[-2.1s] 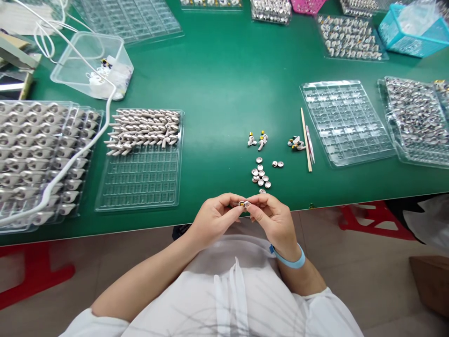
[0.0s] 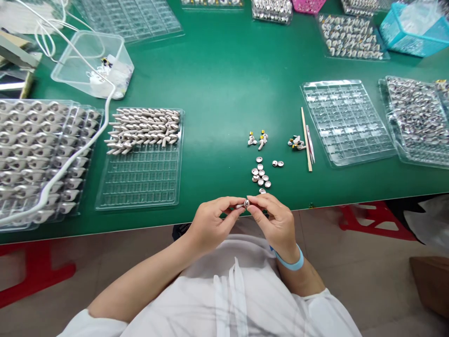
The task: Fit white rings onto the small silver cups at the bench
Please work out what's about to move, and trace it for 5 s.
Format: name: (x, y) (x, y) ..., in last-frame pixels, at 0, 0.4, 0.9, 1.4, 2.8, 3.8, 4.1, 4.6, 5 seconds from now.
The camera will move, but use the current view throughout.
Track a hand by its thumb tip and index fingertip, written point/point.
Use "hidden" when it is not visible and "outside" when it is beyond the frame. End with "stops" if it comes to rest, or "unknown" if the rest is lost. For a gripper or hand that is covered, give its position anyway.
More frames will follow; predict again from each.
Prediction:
left hand: (242, 208)/(247, 203) (242, 208)/(245, 206) (245, 206)/(244, 212) (246, 205)/(240, 213) (239, 212)/(252, 211) (238, 214)/(249, 213) (238, 214)/(248, 213) (240, 215)/(250, 212) (239, 214)/(246, 213)
right hand: (251, 207)/(246, 199) (251, 208)/(246, 200) (251, 211)/(245, 202) (251, 212)/(242, 204) (249, 214)/(246, 209) (249, 215)/(247, 206) stops

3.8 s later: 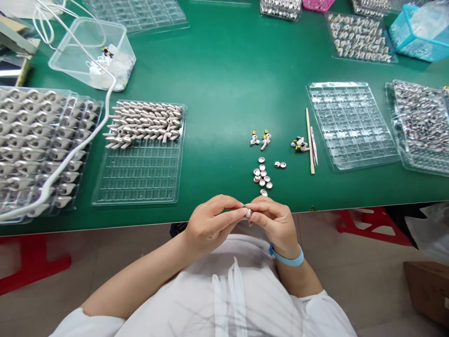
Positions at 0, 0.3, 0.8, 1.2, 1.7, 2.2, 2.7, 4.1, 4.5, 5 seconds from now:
right hand: (250, 216)/(248, 208) (249, 218)/(247, 208) (250, 219)/(247, 208) (249, 217)/(245, 207) (248, 216)/(244, 206) (247, 215)/(242, 207) (247, 212)/(240, 202) (246, 217)/(238, 207) stops

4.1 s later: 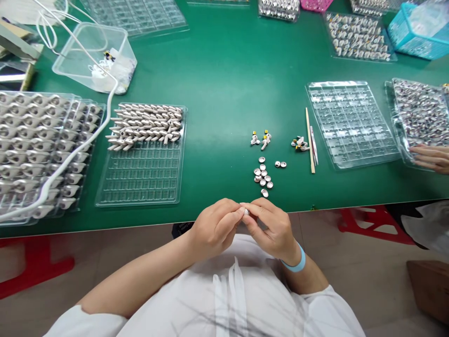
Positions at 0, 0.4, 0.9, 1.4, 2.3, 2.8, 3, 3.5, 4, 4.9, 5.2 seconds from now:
silver cup fitting with stem: (245, 212) (244, 209) (244, 211) (242, 208) (216, 195) (118, 146) (125, 144) (131, 143) hidden hidden hidden
silver fitting with yellow tab: (255, 139) (255, 139) (255, 139) (255, 139) (255, 139) (255, 139) (255, 139) (255, 139) (255, 139) (246, 193) (245, 200)
left hand: (237, 220)/(248, 216) (236, 217)/(247, 216) (236, 217)/(245, 218) (235, 214)/(245, 214) (210, 194)/(215, 195) (116, 152)/(120, 149) (127, 149)/(132, 149) (134, 146)/(131, 152) (219, 180)/(220, 180) (243, 203)/(246, 186) (243, 207)/(242, 199)
right hand: (247, 217)/(239, 207) (247, 217)/(238, 204) (247, 219)/(237, 206) (246, 216)/(235, 208) (261, 208)/(258, 185) (247, 208)/(238, 195) (248, 209)/(239, 198) (247, 208)/(235, 199) (277, 174)/(269, 165) (254, 199)/(251, 195) (251, 208)/(251, 196)

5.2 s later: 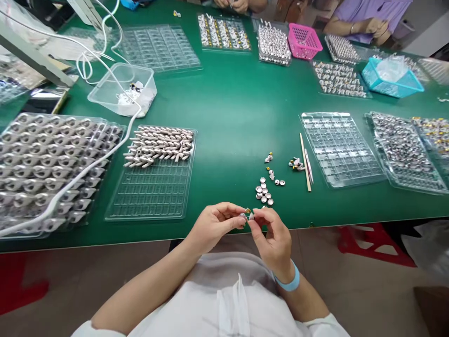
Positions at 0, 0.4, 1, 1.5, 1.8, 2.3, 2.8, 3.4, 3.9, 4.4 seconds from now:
silver fitting with yellow tab: (248, 215) (249, 223) (251, 219) (255, 223) (255, 225) (254, 229) (254, 233) (273, 231) (272, 232) (269, 226)
small white ring: (243, 216) hidden hidden hidden hidden (251, 229) (247, 222) hidden hidden hidden
small silver cup: hidden hidden hidden hidden hidden hidden (259, 189) (259, 189) (259, 190) (254, 211)
left hand: (246, 222)/(246, 215) (244, 224)/(251, 223) (246, 222)/(251, 219) (247, 223)/(251, 224) (246, 224)/(249, 229) (247, 225)/(247, 233) (241, 218)/(242, 225) (249, 193)/(253, 190) (258, 189)/(257, 191) (254, 215)/(258, 207)
right hand: (253, 224)/(254, 212) (248, 231)/(245, 213) (255, 224)/(252, 219) (257, 223)/(256, 227) (256, 225)/(257, 230) (256, 228)/(256, 234) (256, 232)/(255, 239) (272, 230)/(272, 237) (270, 231)/(271, 238) (270, 228)/(269, 231)

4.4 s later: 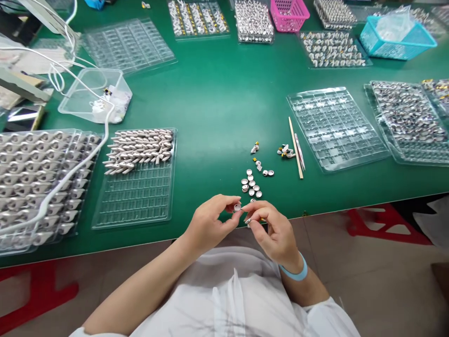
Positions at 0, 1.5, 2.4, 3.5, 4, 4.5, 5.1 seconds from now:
silver fitting with yellow tab: (249, 221) (235, 214) stops
small silver cup: (237, 206) (230, 216) (227, 217) (231, 216) stops
left hand: (238, 210)/(241, 201) (231, 218)/(236, 214) (227, 220)/(235, 216) (231, 216)/(231, 215) (232, 219)/(238, 214) (232, 221)/(237, 217) (232, 220)/(234, 215)
right hand: (254, 222)/(252, 226) (235, 216)/(239, 224) (231, 217)/(236, 219) (236, 220)/(232, 209) (237, 219)/(235, 217) (237, 221)/(242, 220) (233, 220)/(237, 218)

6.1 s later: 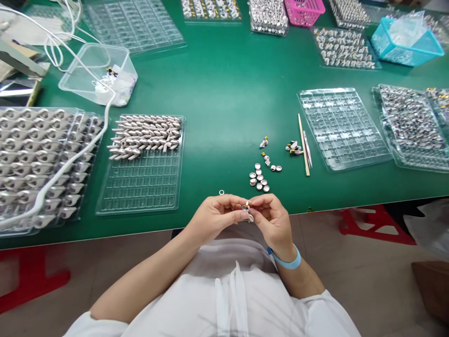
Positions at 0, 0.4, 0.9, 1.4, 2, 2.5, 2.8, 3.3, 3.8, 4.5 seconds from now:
left hand: (252, 213)/(250, 207) (246, 210)/(245, 208) (245, 209)/(246, 204) (245, 205)/(245, 202) (248, 207)/(250, 201) (245, 212)/(250, 203) (245, 211)/(250, 209) (248, 213)/(250, 209) (245, 208)/(245, 206) (244, 211)/(242, 210)
right hand: (250, 210)/(252, 205) (251, 214)/(250, 205) (252, 210)/(248, 210) (253, 213)/(248, 210) (254, 208)/(252, 210) (254, 208)/(252, 213) (254, 209)/(253, 215) (251, 208)/(253, 214) (248, 209)/(247, 211) (247, 211)/(249, 215)

